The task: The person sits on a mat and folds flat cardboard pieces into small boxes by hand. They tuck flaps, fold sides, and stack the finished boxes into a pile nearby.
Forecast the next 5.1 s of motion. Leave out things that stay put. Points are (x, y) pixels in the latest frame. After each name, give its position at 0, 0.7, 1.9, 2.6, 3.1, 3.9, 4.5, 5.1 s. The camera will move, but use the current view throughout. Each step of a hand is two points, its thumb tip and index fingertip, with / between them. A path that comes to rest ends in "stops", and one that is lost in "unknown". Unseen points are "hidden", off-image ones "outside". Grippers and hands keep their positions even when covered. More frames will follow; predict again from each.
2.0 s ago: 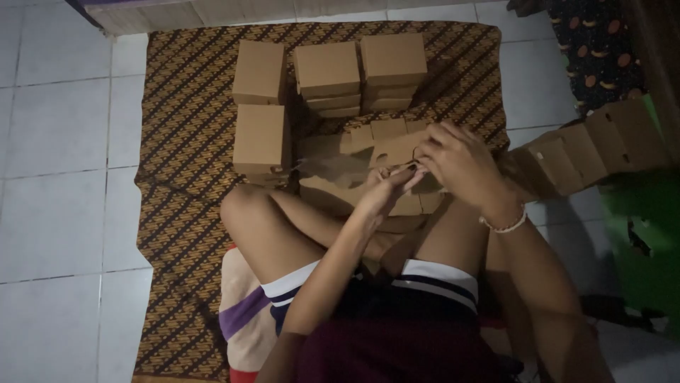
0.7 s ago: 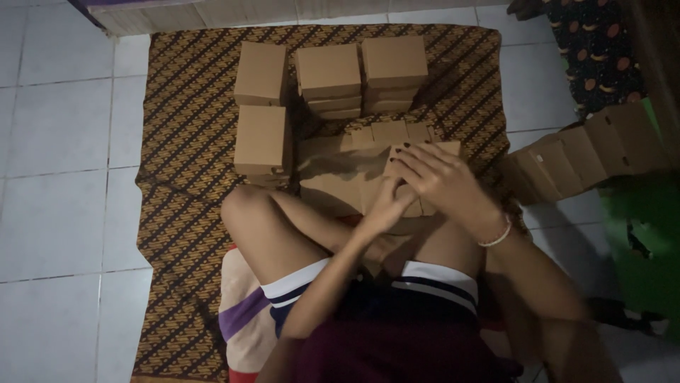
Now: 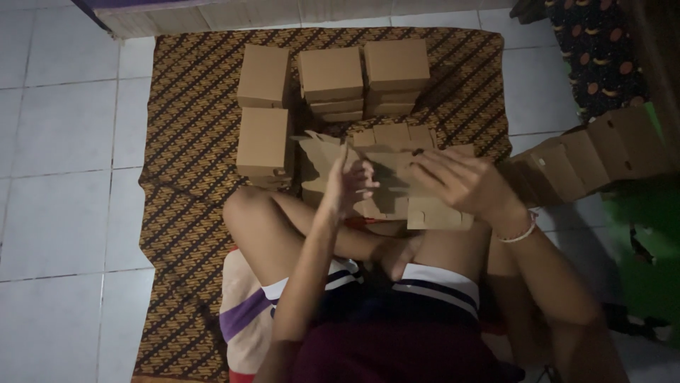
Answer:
brown cardboard folding box: (382, 179) (381, 178) (392, 181) (390, 181) (387, 182) (391, 182) (384, 158) (380, 141)
left hand: (345, 146)/(372, 169) (371, 166)/(375, 169) (444, 225)/(426, 174) (429, 210)/(414, 174) (402, 201)/(403, 188) (396, 194)/(392, 182) (372, 159)/(372, 158) (322, 147)/(332, 149)
right hand: (420, 165)/(415, 162) (427, 155)/(424, 153) (421, 150)/(421, 150) (417, 152)/(422, 153) (410, 159)/(412, 160) (410, 162)/(410, 168) (390, 178)/(382, 164) (462, 139)/(484, 101)

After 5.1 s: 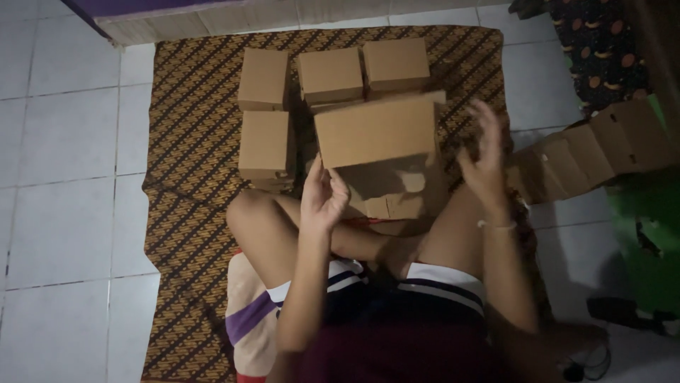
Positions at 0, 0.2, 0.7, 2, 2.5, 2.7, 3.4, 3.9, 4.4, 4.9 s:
brown cardboard folding box: (377, 144) (387, 147) (375, 147) (369, 149) (368, 164) (366, 164) (377, 172) (382, 170) (384, 170) (381, 161)
left hand: (319, 150)/(329, 153) (324, 153)/(333, 154) (346, 174)/(342, 157) (365, 152)/(360, 168) (378, 160)/(383, 180) (387, 167)/(383, 165) (390, 167)/(390, 173) (388, 167)/(394, 166) (385, 168)/(390, 167) (386, 163)/(390, 165)
right hand: (458, 140)/(479, 102) (441, 131)/(446, 111) (424, 135)/(428, 131) (397, 151)/(402, 158) (390, 162)/(395, 152) (396, 162)/(393, 155) (396, 158)/(395, 154) (398, 156)/(399, 152) stops

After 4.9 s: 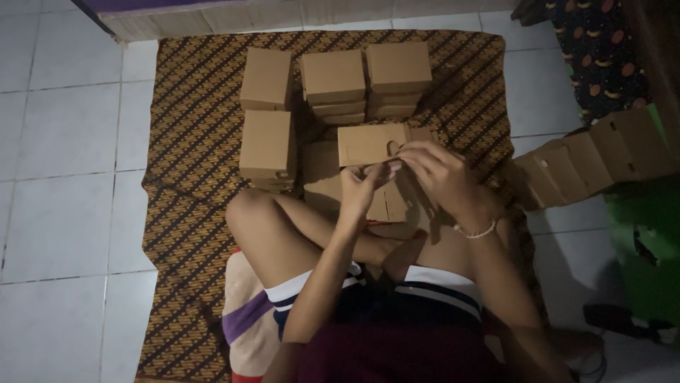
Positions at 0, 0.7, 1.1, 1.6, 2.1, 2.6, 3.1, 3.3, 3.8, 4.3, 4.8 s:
brown cardboard folding box: (385, 160) (383, 157) (372, 146) (366, 144) (366, 149) (386, 171) (391, 177) (383, 178) (380, 183) (373, 178) (374, 175)
left hand: (389, 162)/(393, 164) (387, 155)/(386, 172) (378, 147)/(373, 159) (372, 141)/(371, 146) (367, 144)/(366, 148) (383, 162)/(365, 169) (420, 194)/(418, 194) (417, 189)/(415, 190) (412, 177)/(416, 176) (407, 174)/(411, 173) (409, 171)/(412, 170)
right hand: (402, 152)/(407, 153) (404, 161)/(401, 162) (411, 161)/(393, 153) (400, 199)/(413, 188) (420, 182)/(419, 178) (425, 165)/(424, 162) (424, 163)/(423, 162) (424, 161)/(424, 159) (419, 165)/(421, 164) stops

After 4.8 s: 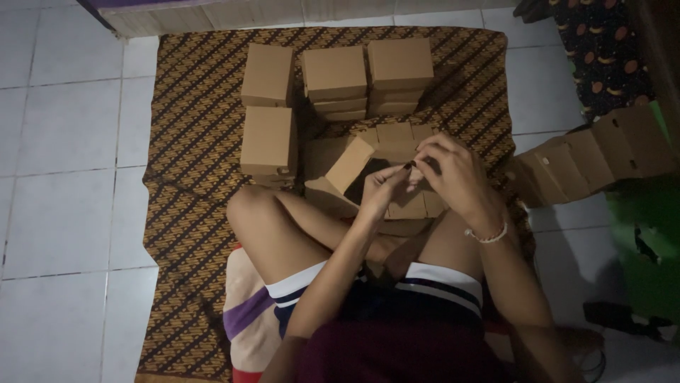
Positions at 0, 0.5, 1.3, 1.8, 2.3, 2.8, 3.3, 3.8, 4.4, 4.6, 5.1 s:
brown cardboard folding box: (374, 172) (374, 168) (378, 171) (382, 169) (384, 169) (382, 172) (376, 153) (397, 172) (395, 168) stops
left hand: (410, 169)/(413, 168) (409, 169)/(413, 167) (410, 171)/(413, 169) (409, 171)/(413, 171) (405, 173)/(409, 172) (401, 170)/(407, 173) (399, 171)/(398, 175) (363, 162)/(360, 167) (341, 147)/(361, 150) (400, 171)/(383, 162) (403, 160)/(400, 162)
right hand: (420, 162)/(422, 161) (421, 160)/(423, 160) (421, 170)/(426, 166) (417, 173)/(426, 166) (417, 164)/(423, 167) (413, 170)/(422, 168) (408, 185)/(408, 179) (471, 166)/(472, 143) (436, 163)/(445, 152) (434, 165)/(439, 151) (436, 153)/(431, 145)

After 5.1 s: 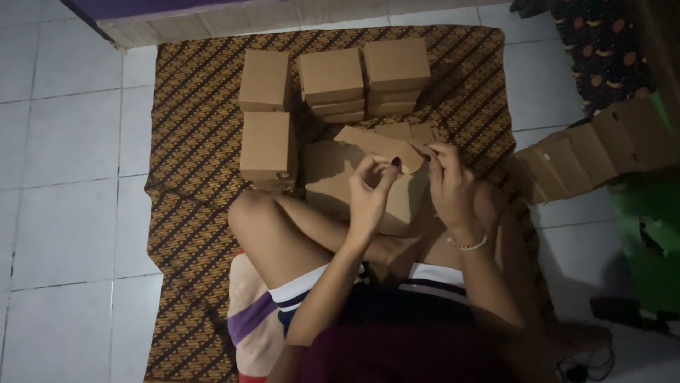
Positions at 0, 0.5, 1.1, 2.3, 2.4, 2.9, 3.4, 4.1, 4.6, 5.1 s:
brown cardboard folding box: (388, 170) (389, 168) (388, 168) (380, 161) (380, 160) (377, 166) (378, 158) (400, 141) (384, 150) (375, 161)
left hand: (400, 162)/(397, 164) (397, 164)/(396, 160) (399, 165)/(398, 157) (394, 169)/(392, 154) (392, 169)/(391, 153) (395, 167)/(388, 157) (389, 163)/(385, 159) (312, 179)/(303, 164) (328, 191)/(345, 178) (335, 183)/(349, 175)
right hand: (433, 154)/(428, 146) (436, 153)/(438, 152) (425, 154)/(431, 150) (413, 159)/(414, 161) (414, 158)/(416, 163) (399, 168)/(397, 166) (395, 180)/(410, 150) (446, 149)/(484, 118) (417, 172)/(452, 139) (416, 192)/(416, 174)

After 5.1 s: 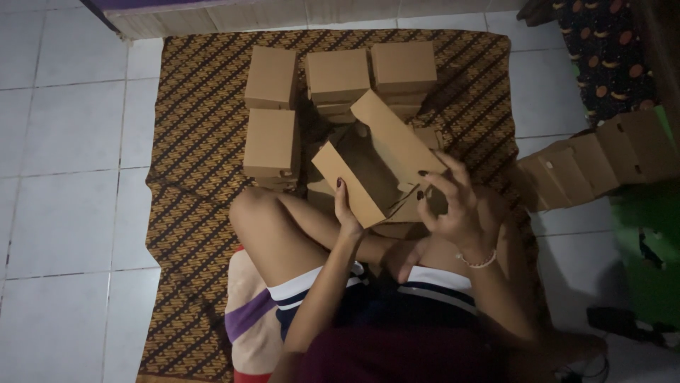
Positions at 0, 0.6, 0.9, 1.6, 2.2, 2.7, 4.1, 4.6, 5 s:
brown cardboard folding box: (380, 162) (390, 153) (387, 161) (366, 175) (366, 173) (368, 173) (382, 172) (373, 199) (371, 200)
left hand: (339, 183)/(353, 174) (340, 186)/(351, 183) (336, 184)/(347, 180) (344, 170)/(361, 169) (336, 165)/(341, 157) (336, 166)/(347, 157) (311, 169)/(329, 154) (339, 183)/(328, 174) (337, 183)/(326, 187)
right hand: (421, 194)/(422, 175) (433, 175)/(464, 145) (429, 187)/(451, 160) (407, 204)/(387, 203) (405, 205)/(388, 199) (400, 200)/(391, 192) (393, 203)/(410, 182) (396, 221)/(390, 223) (380, 236)/(400, 226)

